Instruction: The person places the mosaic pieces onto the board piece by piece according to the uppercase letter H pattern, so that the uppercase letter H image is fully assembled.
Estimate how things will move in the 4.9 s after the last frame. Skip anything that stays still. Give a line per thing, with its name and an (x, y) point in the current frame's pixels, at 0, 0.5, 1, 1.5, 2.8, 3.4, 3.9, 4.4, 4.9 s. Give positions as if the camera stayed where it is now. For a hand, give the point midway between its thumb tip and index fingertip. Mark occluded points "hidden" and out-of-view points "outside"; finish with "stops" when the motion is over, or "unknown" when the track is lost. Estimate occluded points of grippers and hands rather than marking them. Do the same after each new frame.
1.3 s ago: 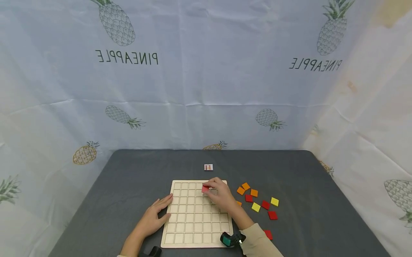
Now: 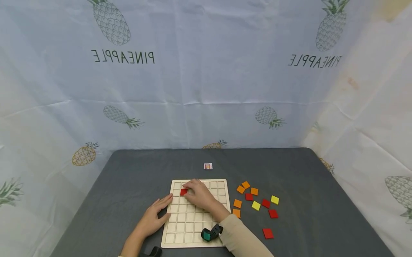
red square mosaic tile: (249, 197) (249, 197) (249, 197) (249, 196) (236, 195) (204, 198) (186, 200) stops
right hand: (183, 192) (207, 187) (243, 193) (249, 198) (234, 197) (201, 201) (183, 201) stops

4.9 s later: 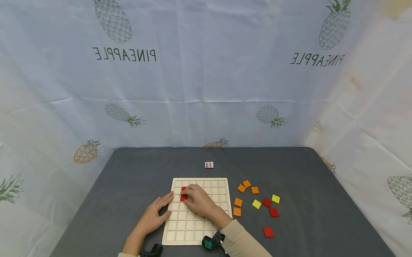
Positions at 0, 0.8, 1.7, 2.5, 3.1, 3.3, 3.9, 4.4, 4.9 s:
red square mosaic tile: (267, 203) (267, 203) (267, 203) (267, 202) (267, 202) (265, 203) (246, 203) (220, 200) (200, 200)
right hand: (181, 199) (207, 197) (267, 203) (267, 205) (268, 205) (265, 205) (245, 206) (219, 203) (198, 202)

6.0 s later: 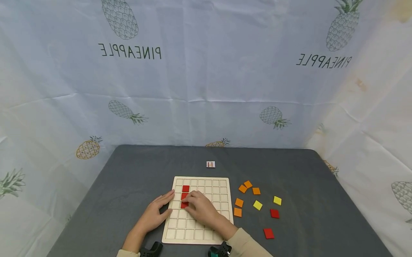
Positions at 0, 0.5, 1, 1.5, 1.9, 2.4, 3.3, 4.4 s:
red square mosaic tile: (275, 213) (275, 213) (275, 213) (275, 213) (275, 213) (275, 213) (275, 213) (260, 211)
right hand: (182, 207) (181, 208) (184, 206) (196, 203) (224, 204) (261, 208) (276, 216) (259, 213)

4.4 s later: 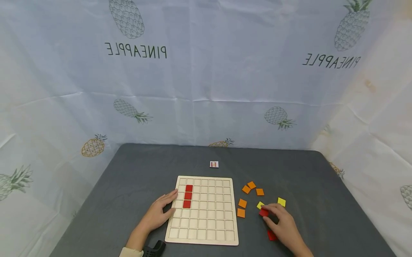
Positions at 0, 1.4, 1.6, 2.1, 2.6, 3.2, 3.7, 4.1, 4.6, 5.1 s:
red square mosaic tile: (264, 213) (187, 213) stops
red square mosaic tile: (272, 236) (272, 236) (272, 236) (272, 236) (272, 236) (272, 236) (272, 236) (273, 235) (270, 233) (243, 223)
right hand: (262, 215) (184, 215) (184, 215) (183, 215) (194, 213) (248, 217) (272, 234) (273, 241) (270, 239) (243, 228)

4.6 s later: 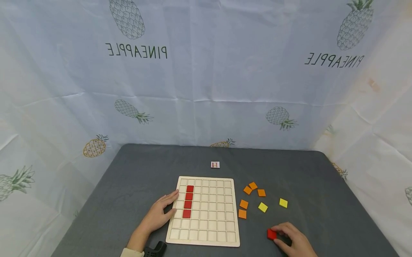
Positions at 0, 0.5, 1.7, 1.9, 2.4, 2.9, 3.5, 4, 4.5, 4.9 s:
red square mosaic tile: (272, 234) (245, 224) (186, 223) stops
yellow square mosaic tile: (263, 207) (263, 207) (263, 207) (263, 207) (263, 207) (263, 207) (263, 207) (264, 207) (262, 207) (247, 206)
right hand: (272, 240) (244, 229) (186, 226) (185, 227) (184, 228) (198, 216) (248, 206) (264, 210) (263, 211) (248, 211)

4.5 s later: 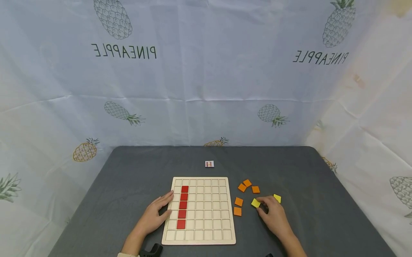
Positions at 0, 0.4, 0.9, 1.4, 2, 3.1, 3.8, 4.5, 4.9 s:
yellow square mosaic tile: (256, 203) (241, 204) (217, 206) (196, 205) (191, 205) stops
yellow square mosaic tile: (277, 198) (277, 198) (277, 198) (277, 198) (277, 198) (277, 198) (277, 198) (277, 197) (262, 190)
right hand: (257, 208) (242, 208) (217, 208) (197, 207) (192, 208) (225, 188) (278, 194) (279, 201) (263, 193)

